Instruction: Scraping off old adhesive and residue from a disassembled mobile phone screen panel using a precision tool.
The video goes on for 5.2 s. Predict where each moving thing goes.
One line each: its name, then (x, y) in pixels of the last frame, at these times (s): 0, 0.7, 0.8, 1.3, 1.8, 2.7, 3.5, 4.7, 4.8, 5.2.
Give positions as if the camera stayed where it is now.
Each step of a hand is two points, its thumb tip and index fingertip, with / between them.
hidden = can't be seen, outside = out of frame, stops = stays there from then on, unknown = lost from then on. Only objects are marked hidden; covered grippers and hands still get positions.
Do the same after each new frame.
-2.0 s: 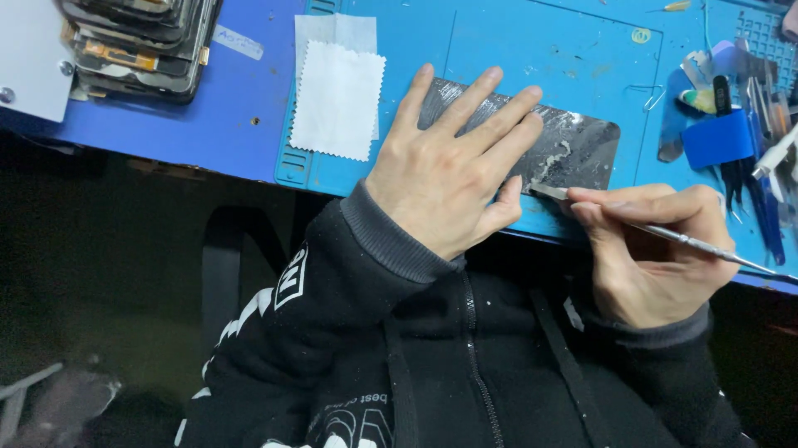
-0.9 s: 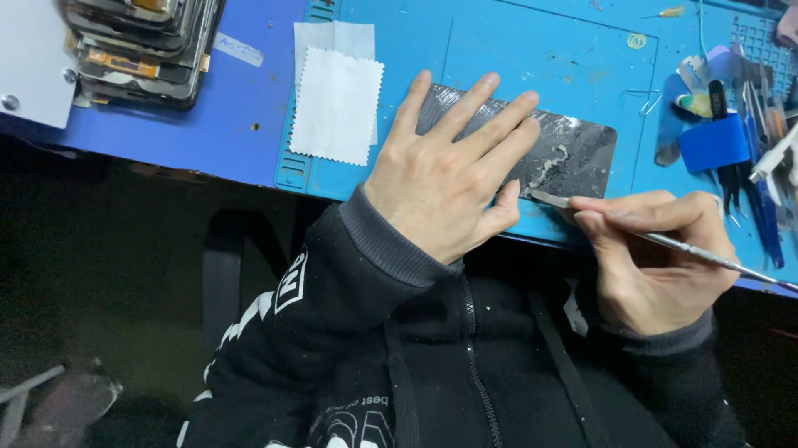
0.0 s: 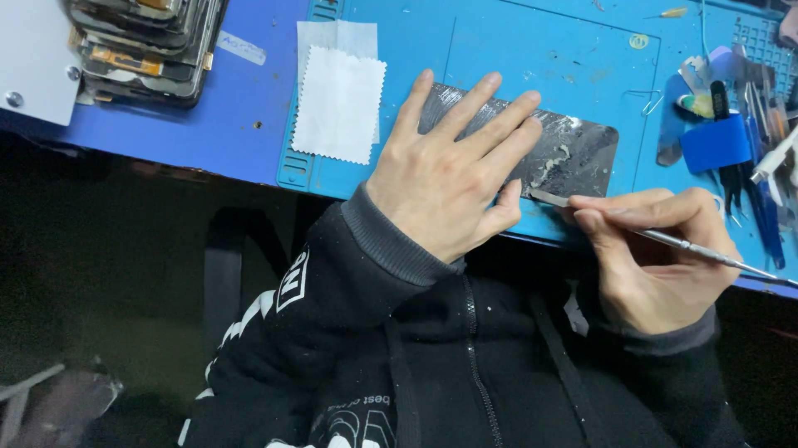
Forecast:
metal double-ended scraper tool: (670, 240) (666, 237) (671, 238) (664, 239) (660, 244) (678, 244) (696, 240) (705, 221) stops
left hand: (513, 186)/(529, 122) (512, 188)/(529, 124) (513, 188)/(529, 123) (511, 187)/(530, 124) (512, 187)/(530, 122) (518, 184)/(541, 116) (518, 184)/(544, 117) (527, 186)/(552, 115) (527, 186)/(550, 113) (519, 182)/(545, 109)
right hand: (587, 205)/(632, 216) (579, 206)/(617, 214) (589, 207)/(630, 219) (582, 208)/(620, 216) (577, 208)/(616, 219) (587, 207)/(624, 226) (598, 208)/(633, 220) (615, 208)/(647, 197) (615, 208)/(648, 197) (611, 202)/(648, 201)

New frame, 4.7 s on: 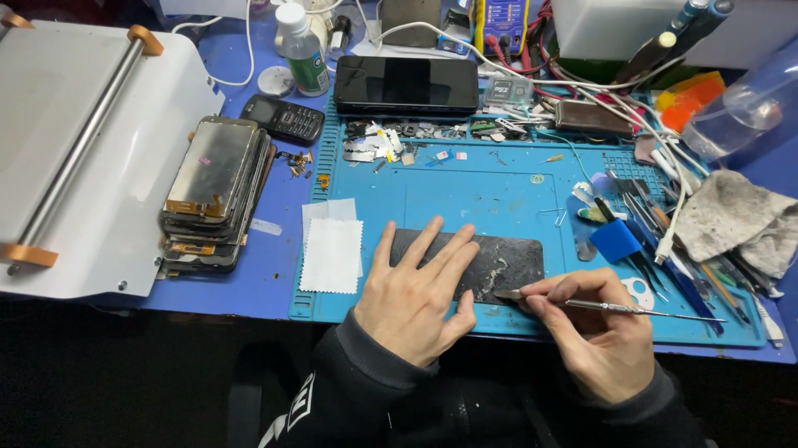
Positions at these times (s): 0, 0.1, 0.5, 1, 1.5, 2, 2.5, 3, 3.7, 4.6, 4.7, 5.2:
metal double-ended scraper tool: (605, 306) (606, 308) (601, 307) (592, 294) (588, 302) (581, 302) (565, 312) (577, 308) (574, 310) (579, 308) (572, 310) (570, 309)
right hand: (541, 304)/(559, 293) (541, 305)/(559, 293) (537, 301)/(560, 297) (541, 299)/(569, 276) (539, 295)/(557, 280) (529, 290)/(558, 299) (509, 296)/(538, 301) (524, 292)/(554, 298) (518, 294)/(548, 301) (522, 295)/(549, 300) (513, 295)/(542, 301) (514, 296)/(541, 303)

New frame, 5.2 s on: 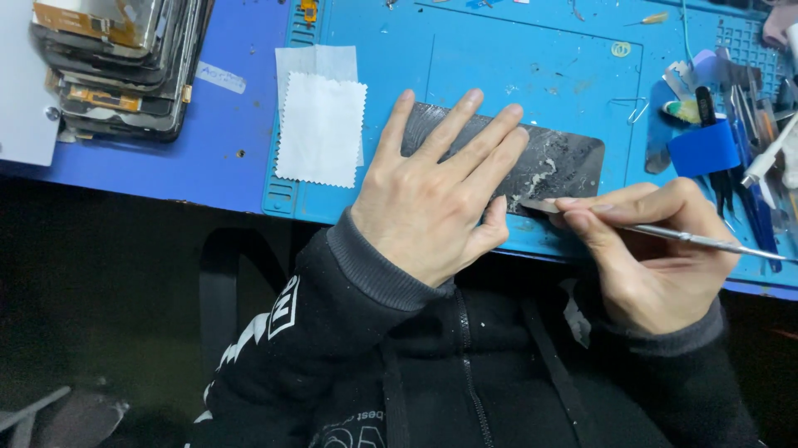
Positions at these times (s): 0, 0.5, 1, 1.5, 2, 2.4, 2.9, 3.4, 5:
metal double-ended scraper tool: (661, 231) (657, 234) (673, 235) (663, 244) (692, 240) (675, 228) (706, 210) outside hidden
left hand: (499, 202)/(517, 130) (499, 200)/(518, 129) (502, 199)/(520, 127) (500, 200)/(520, 126) (505, 199)/(529, 123) (509, 193)/(538, 116) stops
right hand: (579, 205)/(619, 219) (572, 204)/(610, 218) (588, 203)/(632, 216) (574, 207)/(617, 221) (584, 202)/(620, 218) (582, 200)/(603, 204) (602, 191)/(631, 188) outside outside/(727, 417)

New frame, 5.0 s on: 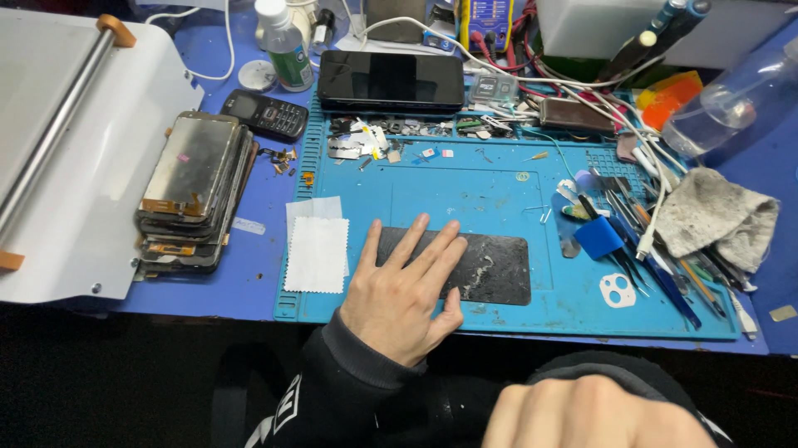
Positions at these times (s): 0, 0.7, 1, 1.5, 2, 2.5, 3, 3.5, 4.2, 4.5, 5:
metal double-ended scraper tool: hidden (600, 247) (577, 245) (572, 240) (572, 242) (565, 239) (571, 247) (582, 257) (586, 256) (585, 266) (603, 274)
left hand: (453, 292)/(459, 238) (455, 292)/(459, 237) (456, 292)/(463, 241) (456, 293)/(461, 250) (458, 294)/(461, 250) (459, 297)/(458, 245) (460, 298)/(453, 239) (458, 298)/(459, 242) (470, 301)/(451, 235) (465, 299)/(449, 234) (463, 297)/(451, 236)
right hand: (663, 408)/outside (562, 249)/(528, 255) (533, 249)/(510, 258) (526, 246)/(507, 256) (511, 255)/(503, 257) (508, 253)/(501, 257) (507, 261)/(504, 262) (515, 264)/(519, 256) (521, 262)/(527, 252) (514, 271)/(521, 257) (528, 269)/(546, 251)

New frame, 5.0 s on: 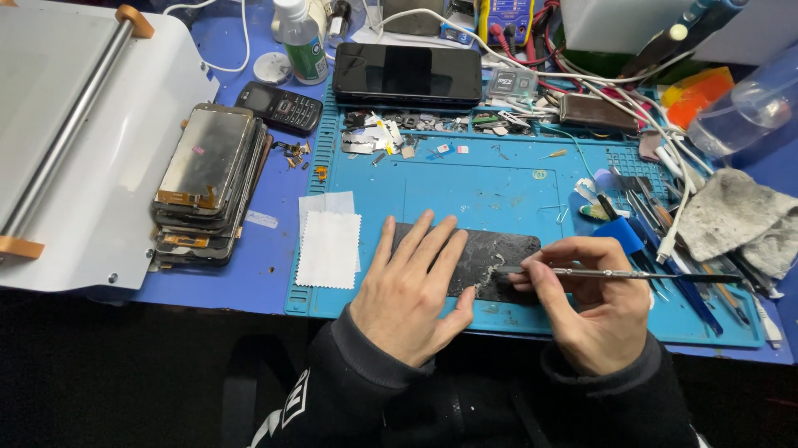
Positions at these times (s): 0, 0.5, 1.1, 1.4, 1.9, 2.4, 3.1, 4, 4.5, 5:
metal double-ended scraper tool: (611, 274) (604, 274) (596, 285) (587, 297) (591, 299) (594, 303) (591, 303) (583, 305) (590, 304) (582, 307)
left hand: (469, 293)/(458, 232) (470, 298)/(453, 234) (458, 300)/(444, 238) (459, 303)/(447, 242) (457, 303)/(447, 245) (461, 310)/(449, 249) stops
right hand: (535, 268)/(554, 249) (542, 270)/(565, 257) (542, 270)/(571, 273) (531, 278)/(565, 282) (533, 281)/(567, 286) (532, 287)/(565, 295) (536, 285)/(570, 288) (528, 288)/(560, 293) stops

